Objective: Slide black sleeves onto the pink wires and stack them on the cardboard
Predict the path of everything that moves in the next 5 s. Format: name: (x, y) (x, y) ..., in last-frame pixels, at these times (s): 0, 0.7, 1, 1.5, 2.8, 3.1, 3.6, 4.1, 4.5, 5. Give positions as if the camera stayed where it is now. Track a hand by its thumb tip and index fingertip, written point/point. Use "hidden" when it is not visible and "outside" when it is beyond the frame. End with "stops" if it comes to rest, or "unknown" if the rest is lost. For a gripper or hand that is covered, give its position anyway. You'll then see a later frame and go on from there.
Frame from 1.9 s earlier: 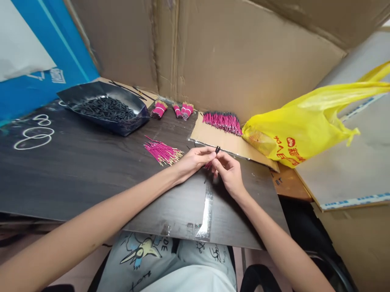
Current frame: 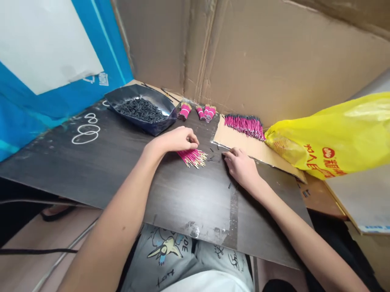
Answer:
small bunch of pink wires: hidden hidden (203, 149) (207, 136) (226, 165) (227, 167) (228, 166) (227, 165) (227, 166) (226, 169)
small bunch of black sleeves: hidden hidden hidden hidden (230, 152) (228, 155) (233, 167) (232, 166) (231, 167) (229, 168)
left hand: (195, 147)/(198, 148) (203, 152)/(197, 152) (204, 151)/(198, 151) (208, 141)/(203, 140) (228, 170)/(221, 168) (232, 173)/(225, 171) (234, 172)/(224, 172) (230, 170)/(222, 171) (230, 172)/(220, 172) (229, 174)/(220, 173)
right hand: (227, 159)/(225, 156) (232, 157)/(231, 158) (229, 155)/(227, 156) (224, 160)/(221, 160) (232, 154)/(230, 156) (231, 156)/(228, 158) (234, 169)/(232, 168) (234, 168)/(231, 167) (233, 169)/(230, 168) (231, 171)/(228, 171)

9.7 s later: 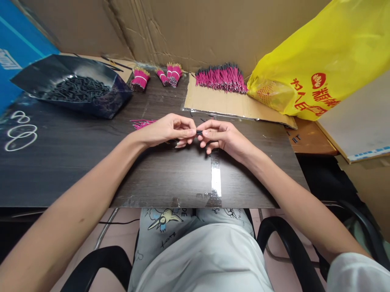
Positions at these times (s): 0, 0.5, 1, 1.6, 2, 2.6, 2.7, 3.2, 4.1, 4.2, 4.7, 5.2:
small bunch of pink wires: (195, 133) (196, 133) (198, 125) (197, 120) (192, 111) (207, 77) (208, 80) hidden hidden hidden hidden hidden
small bunch of black sleeves: (199, 133) (200, 133) (202, 122) (200, 110) (193, 95) hidden hidden hidden hidden hidden hidden hidden
left hand: (199, 136)/(192, 140) (200, 136)/(191, 139) (203, 127)/(199, 134) (203, 115)/(203, 123) (192, 104)/(197, 107) (162, 107)/(172, 105) (161, 107)/(171, 105) (160, 120)/(169, 123) (165, 124)/(166, 128) (165, 124)/(166, 128) (165, 127)/(167, 130) (167, 124)/(168, 126)
right hand: (200, 135)/(198, 132) (201, 130)/(198, 131) (206, 117)/(203, 123) (194, 124)/(198, 125) (188, 106)/(193, 115) (206, 72)/(208, 70) (206, 73)/(209, 71) (200, 85)/(202, 83) (210, 129)/(213, 130) (211, 131)/(215, 132) (213, 121)/(216, 124) (206, 127)/(210, 128)

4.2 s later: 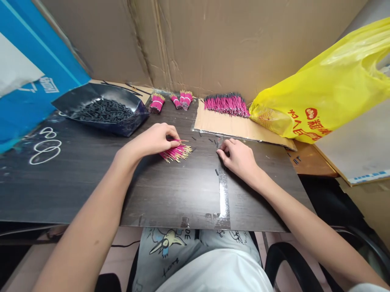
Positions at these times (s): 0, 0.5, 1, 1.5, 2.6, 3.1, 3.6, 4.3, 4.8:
small bunch of pink wires: (180, 141) (180, 145) (182, 141) (182, 137) (189, 139) (198, 142) stops
left hand: (179, 143)/(178, 146) (178, 146)/(179, 147) (181, 143)/(181, 144) (182, 140)/(182, 141) (189, 142)/(187, 143) (198, 147)/(195, 147) stops
right hand: (219, 150)/(223, 151) (221, 141)/(223, 143) (214, 146)/(218, 146) (217, 149)/(219, 148) (216, 141)/(213, 141) (207, 142)/(209, 144) (205, 145)/(206, 144) stops

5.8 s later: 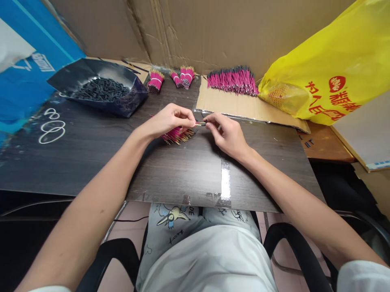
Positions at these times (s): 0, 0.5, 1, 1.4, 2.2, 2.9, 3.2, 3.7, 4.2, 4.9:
left hand: (198, 127)/(193, 129) (199, 125)/(193, 127) (199, 126)/(193, 129) (199, 126)/(194, 130) (203, 128)/(201, 130) (204, 127)/(200, 130) (204, 126)/(200, 129) (203, 127)/(199, 130) (204, 128)/(201, 131) (203, 125)/(200, 128)

